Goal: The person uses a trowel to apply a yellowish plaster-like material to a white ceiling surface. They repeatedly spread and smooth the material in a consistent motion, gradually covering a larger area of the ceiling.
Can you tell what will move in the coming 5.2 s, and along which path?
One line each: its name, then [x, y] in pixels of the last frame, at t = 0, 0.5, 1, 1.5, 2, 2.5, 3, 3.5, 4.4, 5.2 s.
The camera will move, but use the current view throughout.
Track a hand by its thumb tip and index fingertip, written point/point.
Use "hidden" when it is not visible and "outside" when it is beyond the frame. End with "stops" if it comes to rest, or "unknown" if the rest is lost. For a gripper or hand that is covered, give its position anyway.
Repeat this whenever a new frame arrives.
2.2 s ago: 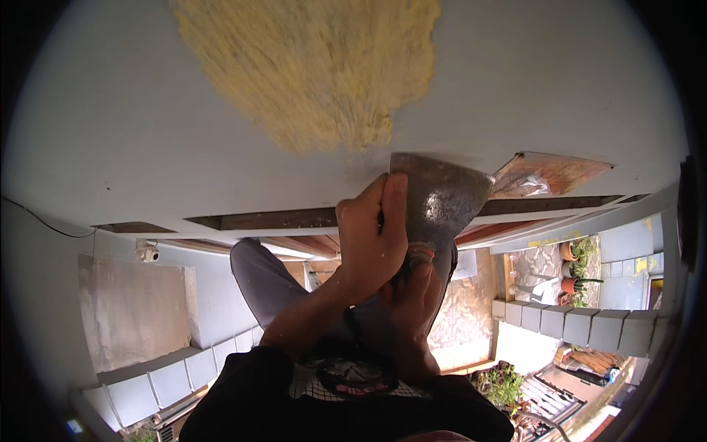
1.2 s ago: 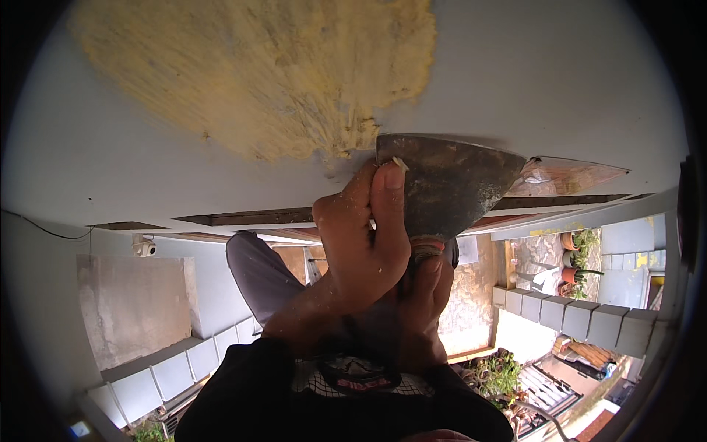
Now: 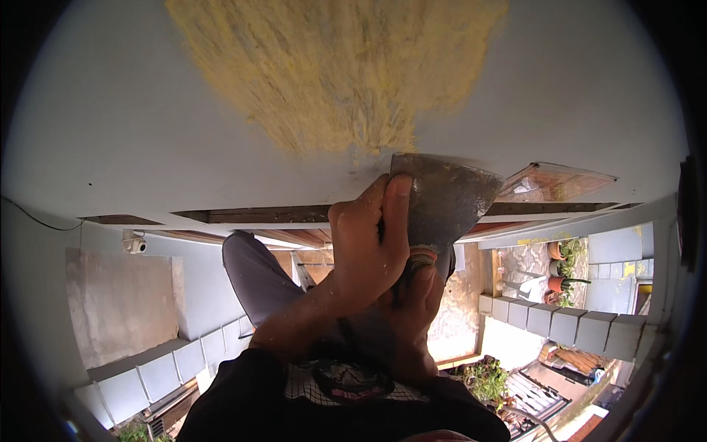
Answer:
wide metal putty scraper: [435, 212] [444, 213] [449, 213] [451, 211] [461, 210] [460, 210] [458, 216] [459, 209] [464, 216] [464, 202]
left hand: [403, 186]/[400, 211] [415, 179]/[408, 206] [417, 182]/[408, 217] [419, 173]/[415, 194] [429, 166]/[425, 191] [429, 166]/[421, 205] [431, 165]/[422, 202] [428, 172]/[418, 210] [438, 172]/[427, 206] [433, 168]/[422, 200]
right hand: [433, 266]/[391, 272] [436, 266]/[398, 268] [441, 262]/[398, 265] [433, 263]/[407, 253] [428, 265]/[422, 257] [436, 265]/[417, 269] [429, 263]/[423, 267] [451, 267]/[417, 265] [465, 267]/[421, 265] [447, 259]/[407, 265]

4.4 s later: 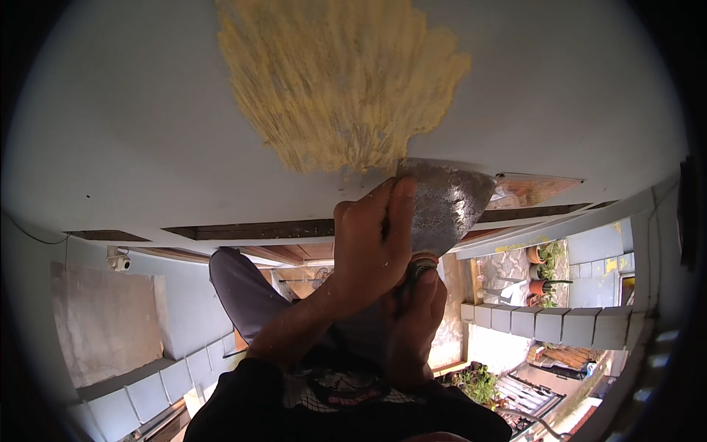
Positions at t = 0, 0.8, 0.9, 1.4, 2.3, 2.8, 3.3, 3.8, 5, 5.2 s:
wide metal putty scraper: [437, 217] [437, 205] [434, 209] [446, 213] [430, 202] [425, 205] [421, 211] [421, 208] [440, 190] [436, 209]
left hand: [412, 178]/[404, 209] [408, 175]/[399, 204] [409, 183]/[401, 209] [416, 179]/[406, 217] [402, 167]/[389, 212] [395, 160]/[385, 207] [385, 173]/[375, 216] [393, 156]/[382, 205] [410, 157]/[396, 207] [416, 171]/[399, 219]
right hand: [442, 263]/[401, 265] [425, 257]/[388, 266] [426, 263]/[389, 273] [432, 262]/[396, 273] [410, 262]/[389, 252] [418, 259]/[384, 255] [412, 259]/[383, 260] [412, 257]/[381, 259] [413, 259]/[384, 258] [417, 266]/[385, 273]

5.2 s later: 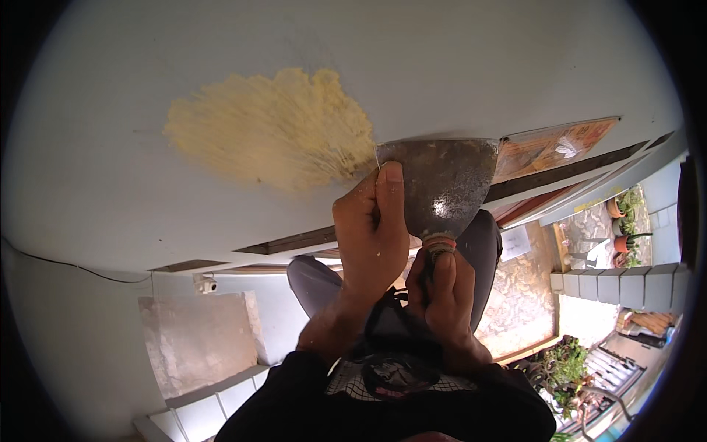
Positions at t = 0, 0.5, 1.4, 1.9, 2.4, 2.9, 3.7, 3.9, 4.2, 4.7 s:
wide metal putty scraper: [439, 194] [451, 197] [429, 172] [424, 186] [420, 189] [408, 206] [419, 208] [439, 199] [426, 194] [414, 220]
left hand: [391, 169]/[395, 213] [409, 174]/[412, 209] [367, 159]/[385, 198] [362, 176]/[382, 208] [361, 173]/[382, 202] [360, 189]/[379, 216] [379, 198]/[394, 217] [392, 192]/[408, 213] [382, 189]/[399, 215] [379, 202]/[386, 231]
right hand: [436, 252]/[411, 262] [461, 246]/[428, 260] [445, 241]/[420, 251] [437, 245]/[422, 250] [430, 243]/[420, 241] [430, 244]/[412, 247] [445, 239]/[412, 245] [460, 229]/[438, 230] [436, 227]/[426, 240] [412, 248]/[400, 260]

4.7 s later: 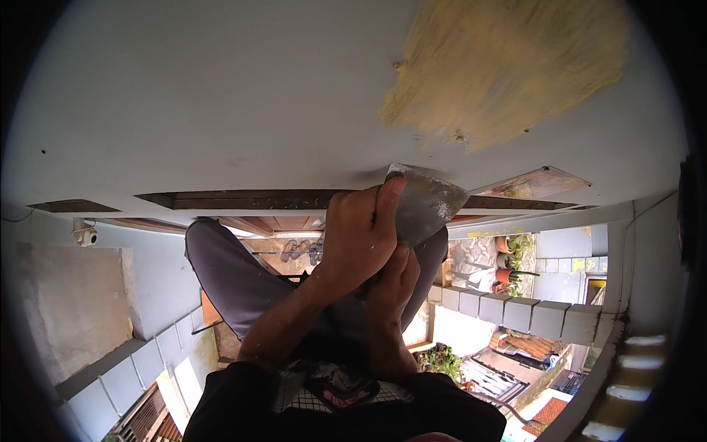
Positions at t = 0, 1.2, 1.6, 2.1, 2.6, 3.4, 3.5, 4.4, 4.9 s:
wide metal putty scraper: [419, 213] [418, 211] [427, 208] [439, 197] [436, 198] [414, 213] [418, 207] [406, 211] [408, 215]
left hand: [398, 182]/[385, 218] [396, 184]/[388, 213] [399, 184]/[395, 213] [409, 172]/[402, 201] [407, 171]/[401, 197] [397, 176]/[388, 205] [405, 170]/[392, 200] [395, 170]/[380, 211] [394, 183]/[381, 216]
right hand: [401, 243]/[374, 254] [399, 239]/[376, 250] [403, 238]/[382, 247] [411, 234]/[388, 247] [405, 238]/[383, 244] [395, 240]/[374, 250] [399, 230]/[377, 239] [384, 236]/[366, 243] [389, 242]/[370, 251]

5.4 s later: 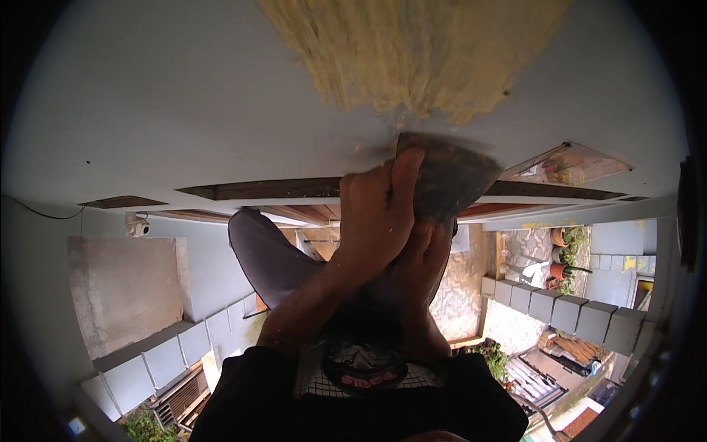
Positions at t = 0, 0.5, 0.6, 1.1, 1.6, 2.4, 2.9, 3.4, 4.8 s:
wide metal putty scraper: [442, 188] [450, 181] [452, 188] [434, 191] [465, 198] [490, 179] [490, 177] [488, 171] [466, 183]
left hand: [413, 154]/[408, 187] [417, 155]/[417, 185] [419, 155]/[419, 181] [400, 165]/[397, 198] [400, 202]/[388, 184] [528, 197]/[555, 173] [528, 196]/[551, 175] [518, 192]/[547, 175] [498, 202]/[520, 191]
right hand: [422, 217]/[403, 230] [440, 214]/[423, 224] [441, 214]/[423, 225] [418, 234]/[414, 226] [457, 270]/[474, 224] [495, 250]/[491, 214] [488, 243]/[487, 212] [482, 242]/[481, 207] [446, 242]/[471, 214]

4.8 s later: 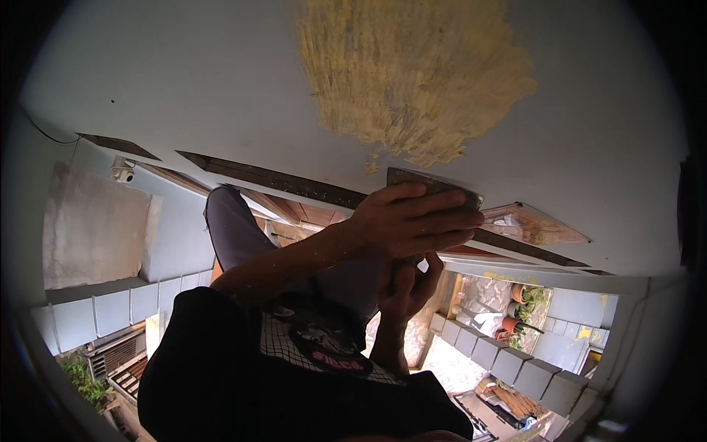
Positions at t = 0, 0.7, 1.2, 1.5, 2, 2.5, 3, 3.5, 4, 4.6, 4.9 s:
wide metal putty scraper: [425, 214] [435, 215] [434, 218] [426, 222] [413, 220] [413, 216] [398, 220] [400, 224] [411, 216] [422, 219] [419, 219]
left hand: [448, 236]/[469, 231] [453, 237]/[481, 229] [448, 239]/[474, 229] [439, 245]/[466, 231] [432, 236]/[458, 230] [431, 238]/[454, 233] [417, 246]/[441, 237] [416, 247]/[441, 238] [426, 242]/[450, 236] [429, 241]/[454, 236] [431, 244]/[455, 239]
right hand: [397, 261]/[425, 243] [393, 264]/[411, 252] [388, 261]/[404, 251] [389, 262]/[404, 248] [372, 260]/[390, 245] [372, 260]/[389, 245] [357, 263]/[378, 252] [359, 256]/[384, 249] [358, 253]/[375, 246] [360, 256]/[383, 249] [364, 259]/[383, 253]

